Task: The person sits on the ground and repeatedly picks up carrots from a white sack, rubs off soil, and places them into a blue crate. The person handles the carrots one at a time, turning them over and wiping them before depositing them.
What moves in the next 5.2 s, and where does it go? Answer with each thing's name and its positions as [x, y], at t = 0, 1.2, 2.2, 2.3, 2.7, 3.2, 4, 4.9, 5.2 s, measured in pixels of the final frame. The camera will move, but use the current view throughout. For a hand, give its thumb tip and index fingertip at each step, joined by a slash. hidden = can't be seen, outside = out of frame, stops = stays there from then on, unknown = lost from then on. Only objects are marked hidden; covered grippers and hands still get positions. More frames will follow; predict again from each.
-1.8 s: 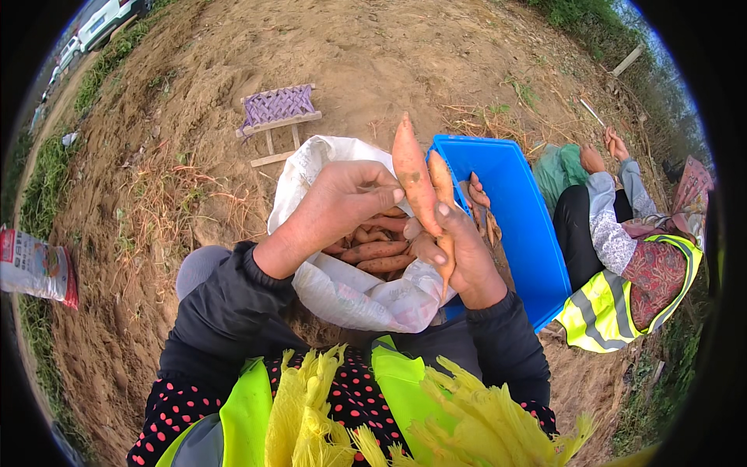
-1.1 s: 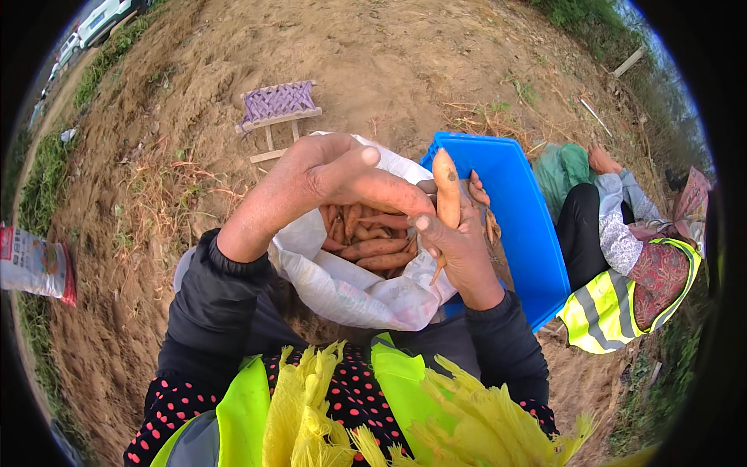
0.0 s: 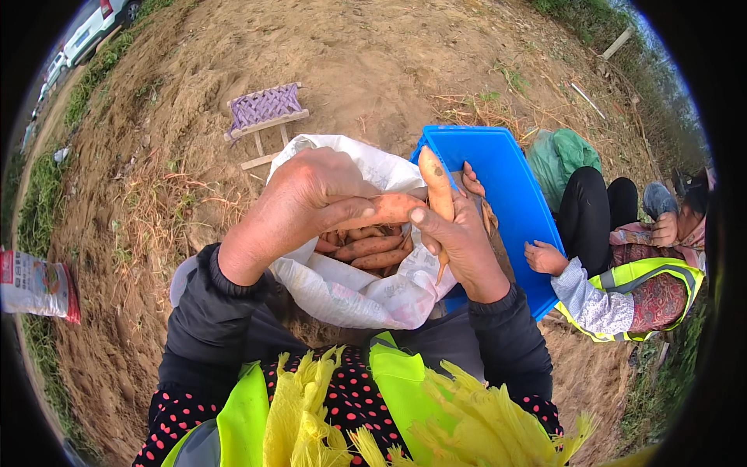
slender pale orange carrot with a thin root tail: [440, 197] [443, 192] [397, 220] [395, 215] [367, 181] [355, 172] [355, 149] [384, 184] [398, 167]
left hand: [361, 215]/[371, 197] [331, 158]/[332, 138] [385, 224]/[395, 203] [381, 219]/[391, 198] [349, 170]/[350, 158] [336, 152]/[336, 139] [337, 143]/[345, 136] [380, 172]/[384, 172] [382, 174]/[388, 181]
right hand: [414, 210]/[403, 180] [414, 196]/[413, 186] [384, 246]/[357, 200] [387, 242]/[360, 209] [391, 223]/[364, 217] [390, 214]/[368, 223] [427, 193]/[410, 225] [408, 224]/[386, 217] [417, 214]/[393, 214]

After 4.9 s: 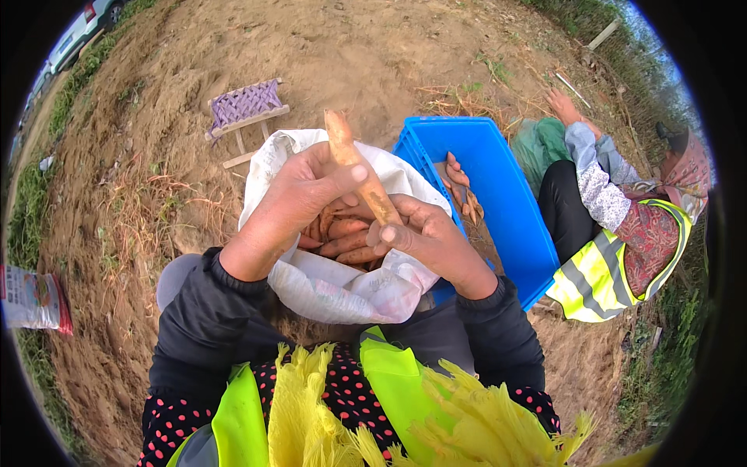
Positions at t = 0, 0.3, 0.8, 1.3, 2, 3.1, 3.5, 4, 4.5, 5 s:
slender pale orange carrot with a thin root tail: [364, 177] [378, 159] [379, 157] [377, 159] [380, 161] [375, 163] [378, 161] [371, 163] [378, 161] [378, 162]
left hand: [360, 165]/[364, 165] [362, 167]/[369, 173] [367, 175]/[363, 182] [367, 172]/[367, 178] [374, 193]/[378, 187] [362, 187]/[367, 188] [355, 167]/[358, 166] [352, 172]/[351, 175] [271, 114]/[264, 112] [335, 147]/[340, 150]
right hand: [390, 217]/[368, 210] [399, 206]/[375, 207] [405, 207]/[372, 207] [412, 206]/[373, 209] [420, 203]/[370, 205] [417, 200]/[369, 216] [418, 200]/[373, 209] [400, 210]/[369, 212] [417, 200]/[374, 209] [415, 205]/[374, 215]

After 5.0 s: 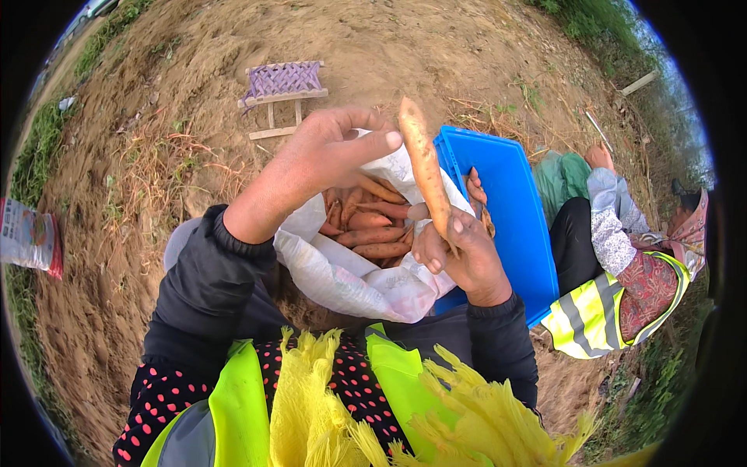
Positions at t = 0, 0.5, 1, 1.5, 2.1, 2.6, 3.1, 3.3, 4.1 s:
slender pale orange carrot with a thin root tail: [425, 163] [418, 167] [418, 168] [416, 168] [405, 171] [401, 159] [401, 160] [411, 177] [429, 188]
left hand: [390, 139]/[390, 143] [391, 139]/[394, 151] [390, 149]/[390, 156] [367, 130]/[366, 139] [391, 129]/[390, 128] [370, 114]/[380, 120] [374, 122]/[388, 113] [396, 150]/[413, 138] [411, 177]/[407, 191]
right hand: [455, 211]/[408, 213] [449, 217]/[406, 217] [448, 217]/[405, 214] [446, 216]/[405, 211] [416, 222]/[406, 207] [416, 220]/[426, 179] [429, 208]/[433, 179] [429, 212]/[421, 187] [420, 219]/[421, 195]

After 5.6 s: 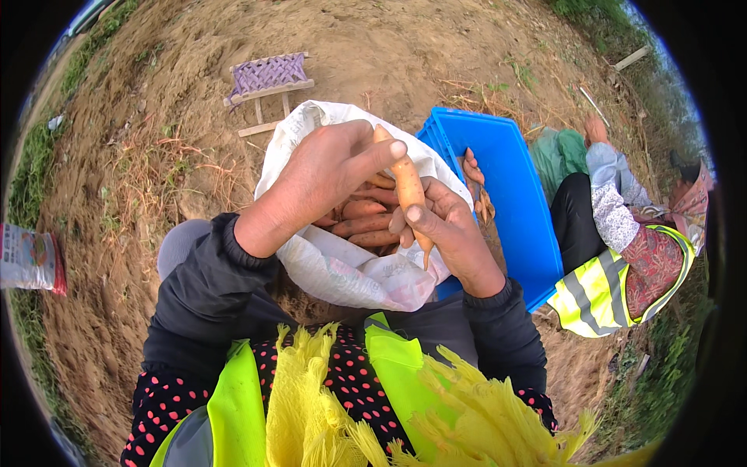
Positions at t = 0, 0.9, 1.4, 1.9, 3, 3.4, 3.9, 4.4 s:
slender pale orange carrot with a thin root tail: [407, 181] [418, 177] [400, 167] [410, 155] [421, 158] [397, 163] [391, 168] [375, 195]
left hand: [392, 148]/[372, 161] [394, 150]/[399, 149] [372, 118]/[394, 127] [386, 147]/[389, 143] [362, 151]/[365, 148] [382, 150]/[384, 158] [373, 139]/[372, 130] [368, 142]/[369, 135]
right hand: [410, 206]/[399, 196] [428, 191]/[402, 190] [446, 179]/[395, 196] [430, 191]/[394, 188] [435, 187]/[402, 183] [411, 198]/[380, 193] [409, 200]/[375, 191] [384, 210]/[369, 221]

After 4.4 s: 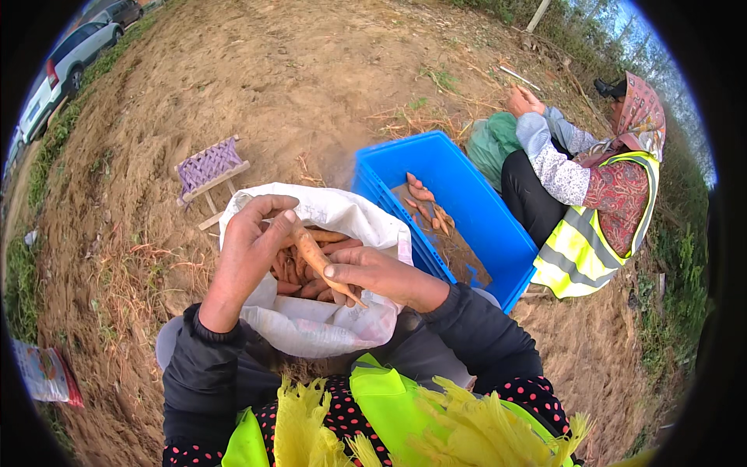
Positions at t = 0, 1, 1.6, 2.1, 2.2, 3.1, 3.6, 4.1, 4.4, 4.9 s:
slender pale orange carrot with a thin root tail: [314, 256] [295, 265] hidden hidden hidden hidden hidden hidden hidden hidden
left hand: [291, 214]/[293, 205] [296, 220]/[298, 218] [327, 271]/[332, 259] [331, 274]/[329, 261] [330, 273]/[328, 261] [328, 273]/[325, 260] [312, 267]/[326, 246] [318, 271]/[324, 255] [327, 272]/[325, 260] [318, 280]/[323, 262]
right hand: [325, 266]/[320, 278] [326, 278]/[314, 258] [324, 289]/[314, 285] [324, 291]/[319, 287] [324, 291]/[318, 287] [322, 290]/[319, 286] [324, 288]/[313, 280] [326, 286]/[320, 280] [326, 290]/[321, 281] [327, 292]/[323, 286]

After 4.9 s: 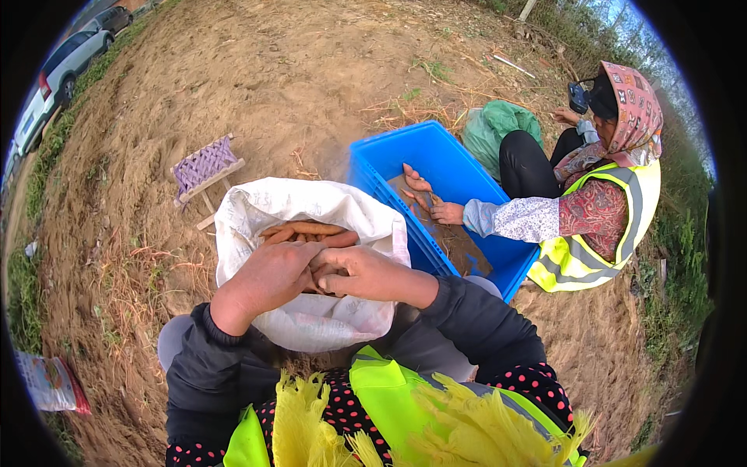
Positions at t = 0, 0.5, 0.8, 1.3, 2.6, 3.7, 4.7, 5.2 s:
left hand: [315, 274]/[319, 255] [316, 275]/[318, 257] [317, 276]/[318, 258] [304, 277]/[310, 259] [314, 280]/[307, 266] stops

